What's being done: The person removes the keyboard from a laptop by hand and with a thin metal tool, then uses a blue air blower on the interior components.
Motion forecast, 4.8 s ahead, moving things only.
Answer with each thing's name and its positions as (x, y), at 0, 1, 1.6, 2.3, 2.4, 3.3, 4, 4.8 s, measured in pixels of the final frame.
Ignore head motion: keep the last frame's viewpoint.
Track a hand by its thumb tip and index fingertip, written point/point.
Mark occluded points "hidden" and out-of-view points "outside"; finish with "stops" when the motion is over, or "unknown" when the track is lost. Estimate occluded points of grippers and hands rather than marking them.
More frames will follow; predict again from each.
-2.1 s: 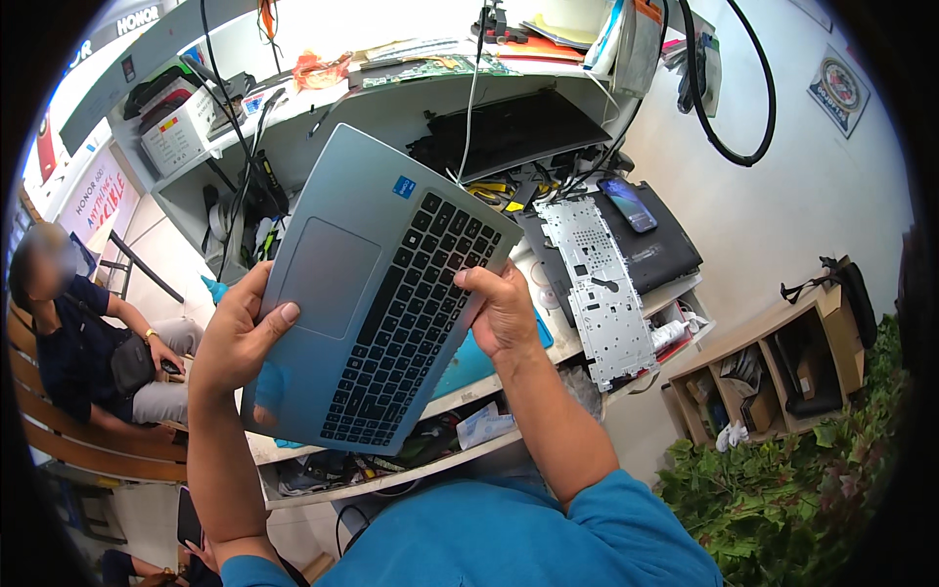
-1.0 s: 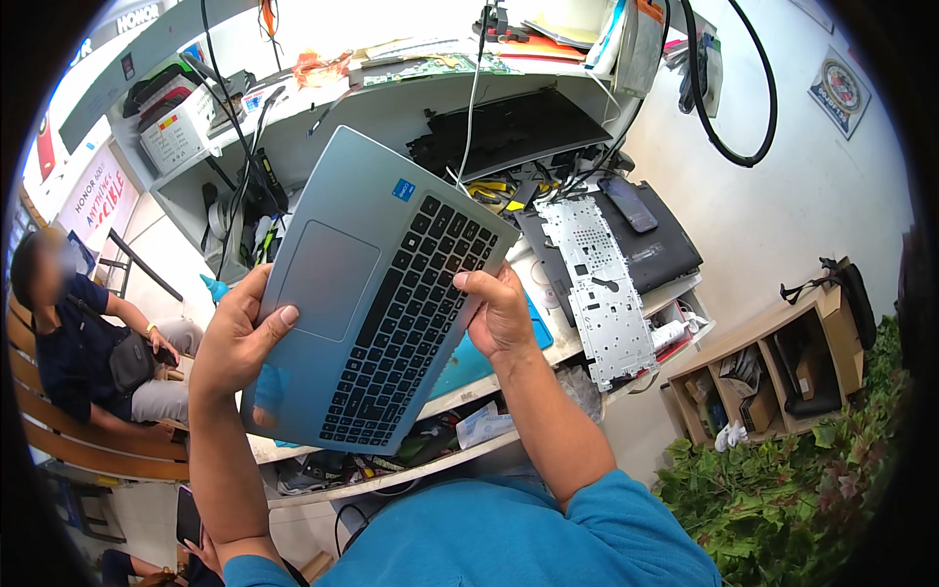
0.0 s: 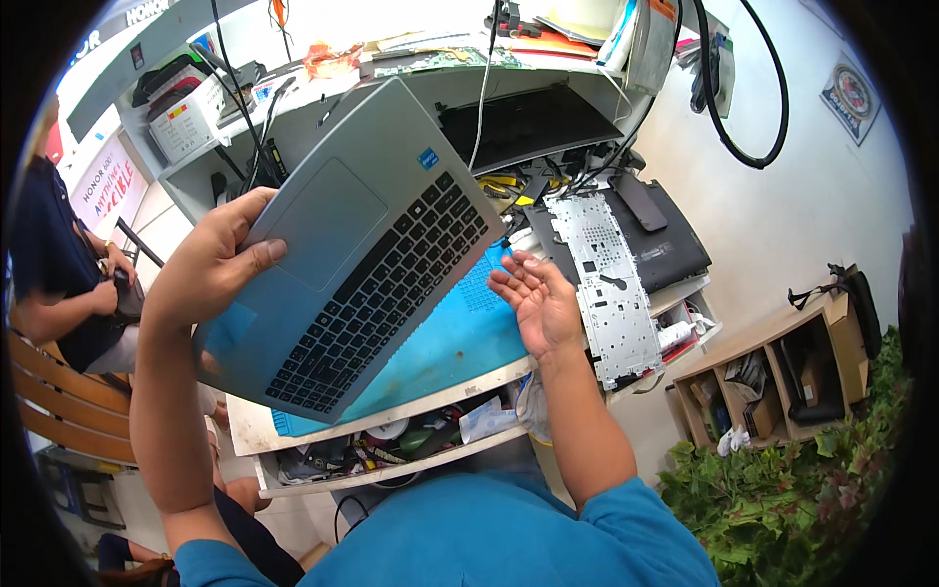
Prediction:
silver laptop top case: (352, 260) (347, 283) (340, 266) (394, 368) stops
black laptop keyboard: (379, 296) (367, 318) (353, 307) (377, 342) (377, 342) (386, 342) stops
left hand: (289, 246)/(304, 214) (297, 249)/(312, 224) (301, 252)/(318, 214) (392, 441)/(410, 408) (395, 443)/(410, 411) (420, 287)/(434, 286) (438, 283)/(432, 281) (440, 285)/(438, 278)
right hand: (533, 261)/(518, 253) (528, 265)/(511, 257) (541, 256)/(524, 247) (511, 315)/(509, 310) (508, 319)/(508, 312) (469, 314)/(461, 296) (465, 298)/(462, 291) (467, 298)/(475, 302)

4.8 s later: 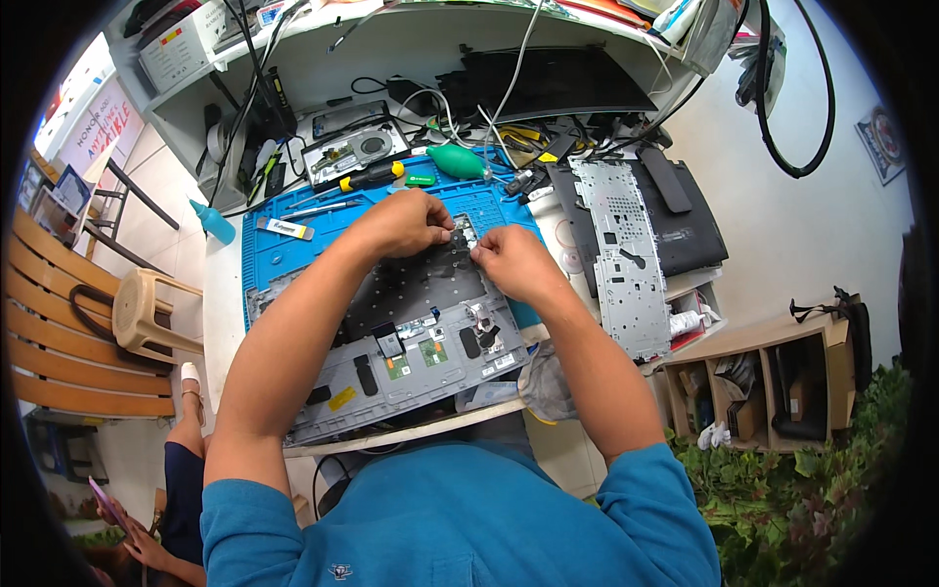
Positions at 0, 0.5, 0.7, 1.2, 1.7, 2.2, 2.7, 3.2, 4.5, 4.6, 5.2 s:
black laptop keyboard: (381, 299) (382, 300) (380, 300) (378, 298) (378, 298) (378, 294) (373, 288) (361, 294) (348, 293) (349, 293) (365, 292)
left hand: (446, 238)/(444, 229) (442, 235)/(443, 227) (439, 234)/(443, 225) (419, 244)/(426, 235) (417, 242)/(419, 235) (410, 241)/(411, 234) (397, 236)/(403, 233) (377, 238)/(388, 237) (366, 229)/(376, 234) (368, 231)/(378, 236) (356, 260)/(372, 244)
right hand: (475, 255)/(482, 259) (472, 264)/(486, 273) (469, 261)/(482, 270) (466, 263)/(473, 266) (468, 265)/(476, 267) (465, 252)/(471, 259) (446, 237)/(462, 245) (421, 226)/(435, 236) (407, 187)/(409, 234) (404, 190)/(414, 232) (441, 237)/(458, 248)

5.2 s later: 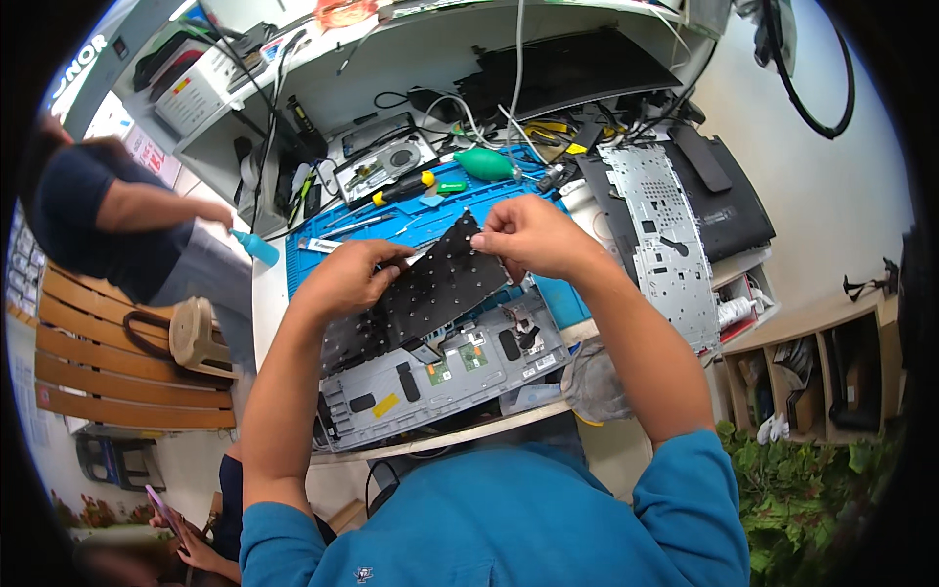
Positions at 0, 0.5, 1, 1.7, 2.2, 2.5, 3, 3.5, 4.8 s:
left hand: (395, 271)/(410, 254) (380, 271)/(411, 256) (380, 265)/(397, 250) (388, 283)/(384, 278) (391, 289)/(388, 277) (391, 290)/(385, 277) (359, 269)/(361, 263) (375, 295)/(384, 287) (381, 293)/(386, 279)
right hand: (473, 242)/(492, 251) (461, 256)/(466, 225) (423, 265)/(423, 263) (425, 269)/(421, 269) (425, 266)/(421, 266) (423, 267)/(419, 263) (423, 266)/(422, 268) (421, 269)/(419, 267) (405, 286)/(415, 274)

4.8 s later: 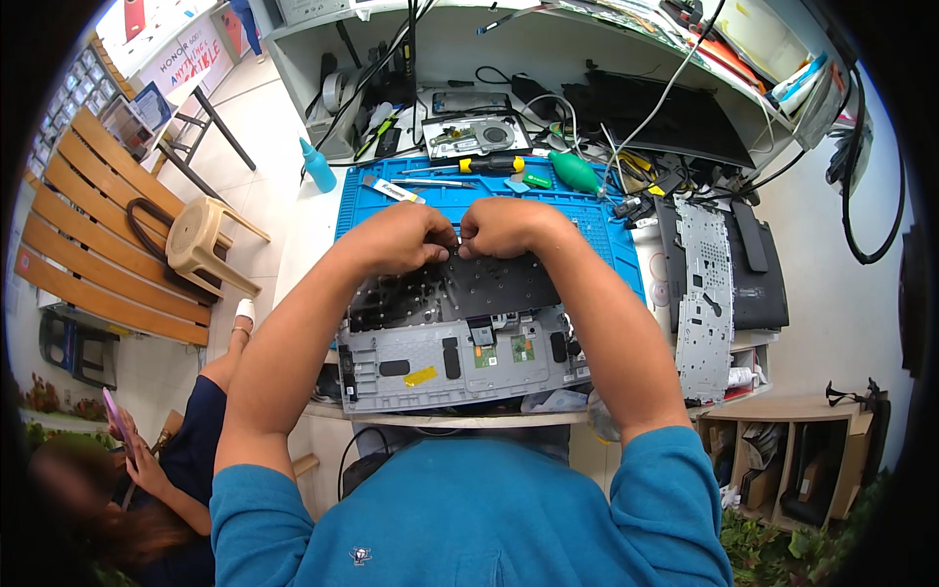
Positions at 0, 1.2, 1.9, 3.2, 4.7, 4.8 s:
left hand: (438, 259)/(446, 246) (408, 254)/(425, 251) (411, 252)/(422, 249) (373, 268)/(396, 262) (363, 281)/(390, 267) (366, 279)/(390, 264)
right hand: (465, 260)/(475, 251) (458, 255)/(454, 250) (456, 255)/(455, 248) (434, 264)/(432, 255) (419, 266)/(424, 258) (417, 267)/(424, 257)

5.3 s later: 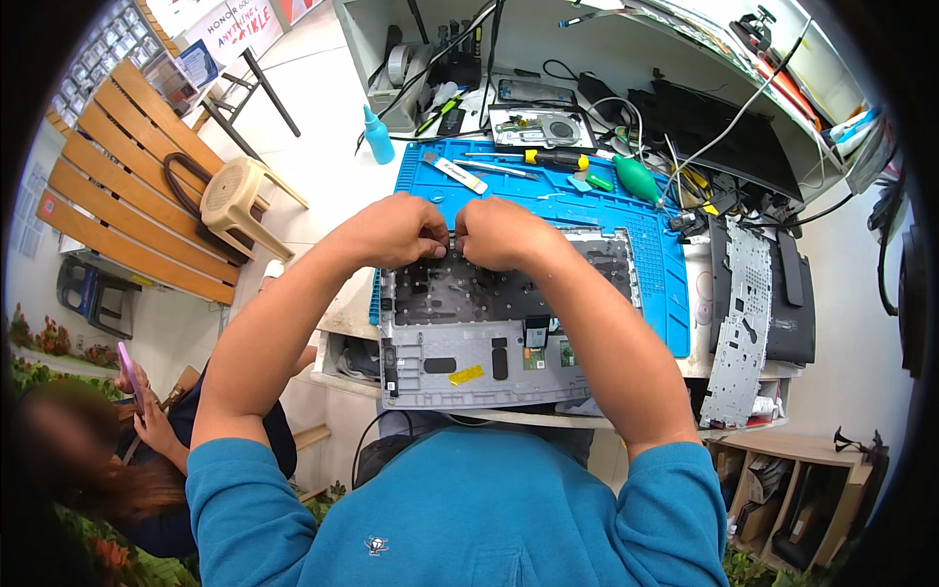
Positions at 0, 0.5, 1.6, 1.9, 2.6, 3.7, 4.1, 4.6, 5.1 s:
black laptop keyboard: (512, 280) (512, 282) (512, 284) (512, 284) (513, 286) (511, 283) (513, 283) (516, 272) (526, 264)
left hand: (434, 254)/(438, 246) (437, 256)/(439, 245) (399, 252)/(418, 251) (395, 254)/(419, 253) (419, 259)/(418, 251) (422, 251)/(419, 249) (426, 255)/(418, 248) (487, 246)/(493, 205) (503, 232)/(503, 215)
right hand: (469, 248)/(466, 243) (461, 254)/(466, 251) (458, 253)/(451, 249) (456, 256)/(454, 248) (451, 252)/(449, 250) (461, 242)/(465, 238) (491, 246)/(494, 242) (494, 232)/(496, 231) (528, 224)/(538, 225)

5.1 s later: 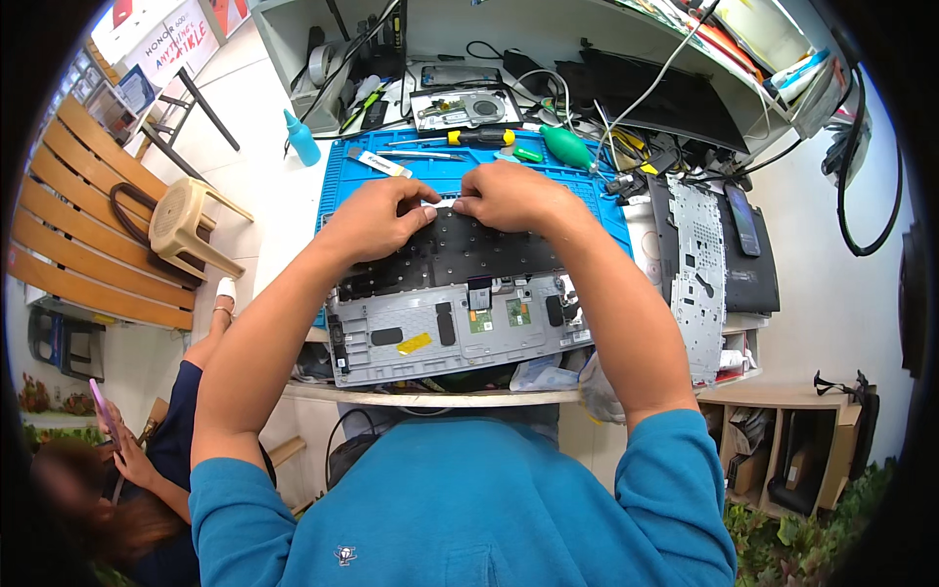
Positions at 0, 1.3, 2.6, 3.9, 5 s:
left hand: (432, 216)/(432, 199) (467, 212)/(478, 206) (468, 211)/(480, 206) stops
right hand: (458, 205)/(469, 204) (525, 296)/(526, 278) (493, 273)/(489, 283) (418, 322)/(443, 292) (426, 279)/(420, 293)

